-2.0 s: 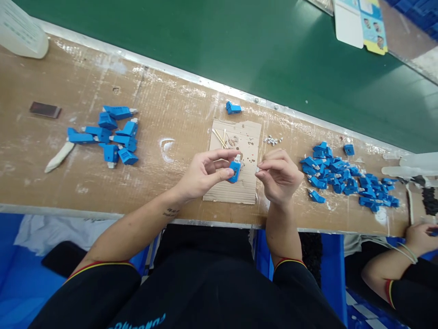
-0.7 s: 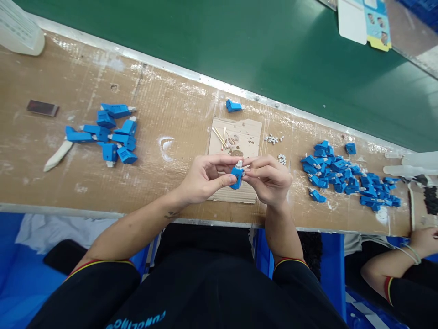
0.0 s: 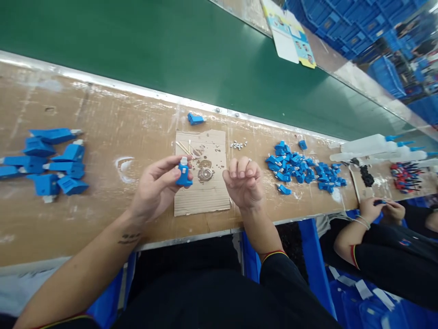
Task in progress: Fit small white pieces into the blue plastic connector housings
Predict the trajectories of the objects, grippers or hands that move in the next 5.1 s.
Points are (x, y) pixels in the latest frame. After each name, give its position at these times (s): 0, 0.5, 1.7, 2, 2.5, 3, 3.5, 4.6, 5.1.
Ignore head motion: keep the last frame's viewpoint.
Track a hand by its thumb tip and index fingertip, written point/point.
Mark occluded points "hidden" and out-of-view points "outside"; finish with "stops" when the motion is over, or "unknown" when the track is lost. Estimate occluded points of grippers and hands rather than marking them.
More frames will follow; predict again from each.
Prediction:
blue connector housing: (183, 175) (187, 177) (183, 177) (195, 183) (209, 182) (295, 166) hidden hidden hidden
left hand: (189, 171)/(189, 159) (191, 174)/(185, 164) (197, 186)/(194, 169) (206, 195)/(199, 183) (193, 208)/(199, 193) (158, 166)/(159, 186) outside/(187, 327) (191, 228)/(209, 263) (194, 236)/(169, 265)
right hand: (249, 181)/(242, 181) (255, 182)/(247, 179) (249, 166)/(240, 185) (206, 207)/(206, 171) (212, 189)/(211, 174) (298, 156)/(299, 159) outside/(219, 313) unknown

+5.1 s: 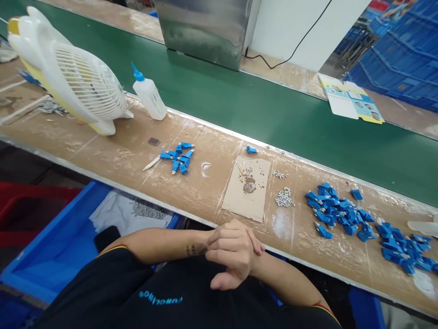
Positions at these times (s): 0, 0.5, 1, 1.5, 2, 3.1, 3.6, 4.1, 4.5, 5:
blue connector housing: (183, 169) (183, 169) (183, 169) (183, 169) (246, 212) (261, 220) (259, 232) (222, 156) (218, 162) (220, 163)
right hand: (192, 300)/(201, 263) (194, 251)/(183, 255) (220, 225)/(206, 223) (345, 196)/(325, 174) (339, 207)/(325, 176) (296, 188)/(297, 168) (349, 231)/(314, 196) (307, 186)/(297, 190) (282, 179)/(280, 178) (285, 179)/(280, 177)

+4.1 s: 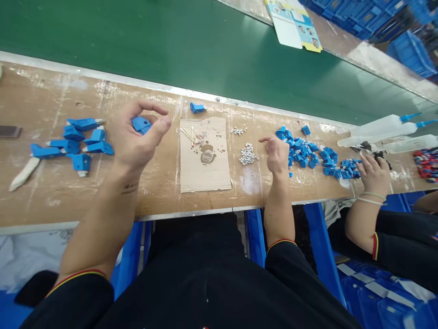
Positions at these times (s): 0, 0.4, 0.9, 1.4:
blue connector housing: (141, 124) (147, 136) stops
left hand: (173, 120)/(160, 115) (174, 129)/(163, 129) (172, 132)/(168, 132) (169, 132)/(168, 131)
right hand: (266, 135)/(257, 143) (241, 136)/(239, 135) stops

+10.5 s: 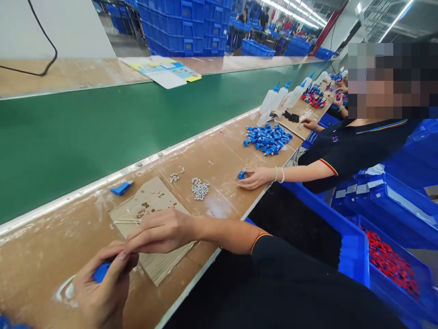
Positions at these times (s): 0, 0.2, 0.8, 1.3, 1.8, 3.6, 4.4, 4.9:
blue connector housing: (103, 272) (101, 273) (119, 274) (133, 274) hidden hidden hidden (114, 257)
blue connector housing: (242, 175) (242, 175) (244, 174) (238, 182) (196, 248) hidden hidden hidden
small white piece: hidden hidden hidden (156, 250) hidden hidden hidden (149, 223)
right hand: (130, 251)/(124, 254) (129, 253)/(122, 254) (242, 176)/(241, 176) (233, 182)/(233, 177) (201, 237)/(191, 237) (201, 229)/(196, 224) (131, 238)/(119, 247) (139, 230)/(137, 229)

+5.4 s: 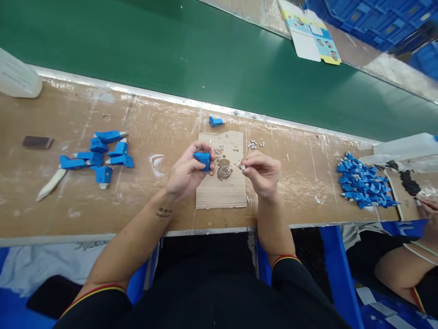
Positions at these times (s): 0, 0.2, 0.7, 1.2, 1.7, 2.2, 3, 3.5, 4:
blue connector housing: (203, 161) (201, 151) (192, 141) (195, 146) (194, 144) (200, 145) (204, 152) (206, 154) (203, 151)
small white piece: (243, 167) (238, 168) (228, 170) (228, 170) (228, 171) (248, 157) (249, 163) (235, 167) (227, 170)
left hand: (207, 167)/(207, 149) (209, 156)/(204, 140) (203, 144)/(189, 136) (200, 146)/(183, 143) (200, 140)/(191, 135) (200, 139)/(199, 138) (210, 151)/(205, 148) (212, 153)/(206, 148) (208, 150)/(200, 146)
right hand: (243, 169)/(237, 168) (236, 168)/(234, 169) (231, 168)/(228, 172) (231, 169)/(229, 173) (231, 169)/(229, 173) (245, 159)/(245, 157) (246, 165)/(245, 162) (233, 167)/(232, 169) (229, 169)/(226, 172)

